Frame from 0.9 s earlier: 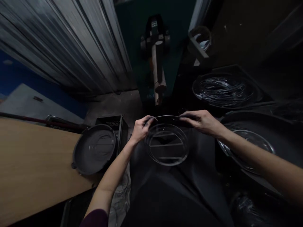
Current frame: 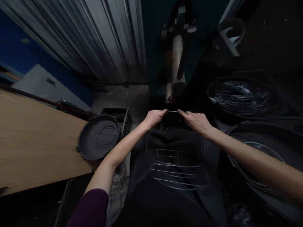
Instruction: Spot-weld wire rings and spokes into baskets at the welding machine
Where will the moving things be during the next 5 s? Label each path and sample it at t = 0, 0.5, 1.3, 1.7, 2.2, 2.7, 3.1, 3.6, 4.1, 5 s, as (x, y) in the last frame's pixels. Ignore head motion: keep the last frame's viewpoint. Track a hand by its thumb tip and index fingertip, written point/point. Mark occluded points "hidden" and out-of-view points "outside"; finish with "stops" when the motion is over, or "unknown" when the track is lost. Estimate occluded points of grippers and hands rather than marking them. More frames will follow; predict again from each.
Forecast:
round wire basket with handles: (176, 161) (176, 154) (176, 150) (176, 149) (172, 147) (175, 144) (167, 138) (168, 123) (162, 119) (155, 114)
left hand: (166, 114)/(168, 111) (163, 107)/(167, 103) (163, 104)/(165, 103) (165, 105)/(163, 105) (162, 105)/(161, 104) (138, 132)/(139, 134) (141, 131)/(149, 132) (143, 117)/(146, 124) (147, 113)/(149, 115) (143, 111)/(147, 113)
right hand: (187, 117)/(178, 110) (186, 109)/(178, 103) (182, 105)/(181, 105) (181, 105)/(182, 105) (184, 107)/(185, 111) (208, 116)/(205, 121) (211, 125)/(203, 127) (247, 151)/(259, 161) unknown

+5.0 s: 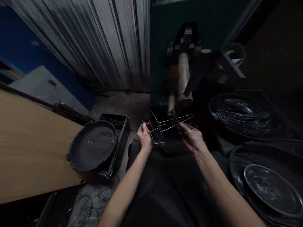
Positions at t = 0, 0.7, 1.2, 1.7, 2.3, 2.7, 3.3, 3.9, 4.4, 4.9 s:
round wire basket with handles: (157, 127) (156, 128) (157, 127) (153, 127) (166, 145) (169, 138) (160, 133) (162, 133) (155, 132) (154, 130)
left hand: (144, 122)/(148, 124) (144, 121)/(148, 124) (142, 118)/(146, 122) (142, 121)/(147, 124) (140, 132)/(150, 138) (149, 131)/(152, 134) (148, 127)/(151, 129) (148, 127)/(151, 129) (142, 124)/(146, 126) (141, 121)/(146, 124)
right hand: (177, 122)/(180, 123) (177, 121)/(180, 122) (181, 123)/(184, 124) (174, 135)/(175, 136) (172, 162)/(169, 163) (236, 174)/(233, 172) (266, 185)/(268, 184) (208, 144)/(209, 144) (179, 125)/(181, 126) (177, 123)/(180, 123)

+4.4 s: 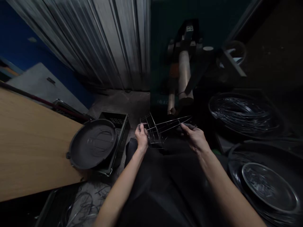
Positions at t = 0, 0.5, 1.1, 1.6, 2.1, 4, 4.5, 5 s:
round wire basket frame: (99, 141) (99, 141) (99, 141) (99, 141) (99, 141) (100, 143) (131, 151) (169, 161)
left hand: (142, 122)/(146, 124) (141, 120)/(146, 122) (142, 119)/(145, 122) (141, 117)/(145, 120) (140, 116)/(144, 118) (96, 152)/(94, 152) unknown
right hand: (179, 123)/(181, 125) (177, 121)/(180, 121) (177, 122)/(179, 122) (177, 120)/(179, 120) (186, 124)/(187, 126) unknown

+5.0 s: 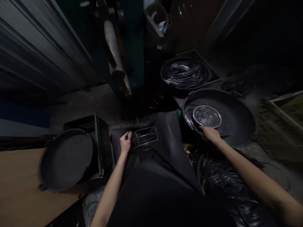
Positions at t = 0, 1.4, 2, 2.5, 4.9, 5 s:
round wire basket frame: (145, 137) (144, 141) (141, 122) (136, 111) (130, 108) (130, 108)
U-shaped wire handle: hidden (139, 112) (133, 101) (130, 97) hidden hidden
left hand: (132, 132)/(132, 137) (137, 141)/(135, 130) (134, 124)/(122, 110) (131, 115)/(115, 101) (146, 126)/(145, 120) (151, 127)/(152, 122)

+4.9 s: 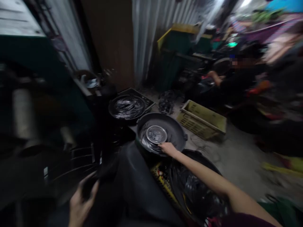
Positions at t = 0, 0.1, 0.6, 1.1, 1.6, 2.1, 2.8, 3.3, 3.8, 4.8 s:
round wire basket frame: (73, 167) (73, 167) (73, 167) (70, 170) (77, 167) (73, 167) (93, 177) (107, 219) (104, 199) (100, 197)
U-shaped wire handle: (156, 147) (156, 146) (110, 150) (81, 139) (73, 156) (69, 160) hidden hidden hidden hidden
left hand: (100, 184)/(98, 175) (106, 181)/(106, 173) (115, 162)/(123, 154) (61, 186)/(43, 164) (60, 176)/(27, 171) (57, 174)/(25, 169) (89, 193)/(84, 178) (61, 211)/(60, 186) (80, 180)/(92, 169) (87, 165)/(83, 157)
right hand: (162, 148)/(158, 147) (160, 143)/(157, 142) (92, 126)/(108, 129) (71, 140)/(80, 138) (57, 147)/(70, 142) (52, 149)/(65, 142) (83, 142)/(88, 141) (109, 158)/(105, 155) (90, 156)/(84, 154) (99, 201)/(103, 201)

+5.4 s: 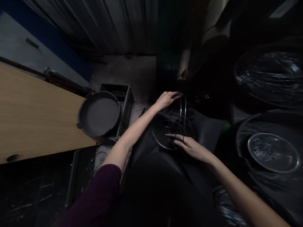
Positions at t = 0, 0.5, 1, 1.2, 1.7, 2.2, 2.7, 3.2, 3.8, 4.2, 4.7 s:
round wire basket frame: (171, 131) (175, 133) (189, 109) (185, 97) (184, 89) (184, 91) (181, 92) (178, 91) (182, 99) (185, 112) (178, 148)
left hand: (178, 95)/(181, 94) (163, 138)/(170, 127) (177, 113)/(178, 94) (176, 104)/(173, 83) (176, 96)/(172, 73) (176, 93)/(172, 70) (171, 91)/(164, 71) (169, 88)/(159, 67) (163, 111)/(168, 82) (189, 104)/(190, 110) (170, 100)/(172, 104)
right hand: (175, 139)/(168, 137) (179, 115)/(183, 116) (196, 77)/(199, 80) (195, 66)/(198, 71) (190, 59)/(198, 63) (188, 61)/(197, 63) (192, 59)/(200, 63) (189, 57)/(195, 61) (212, 54)/(211, 66) (197, 123)/(190, 120) (215, 118)/(210, 116)

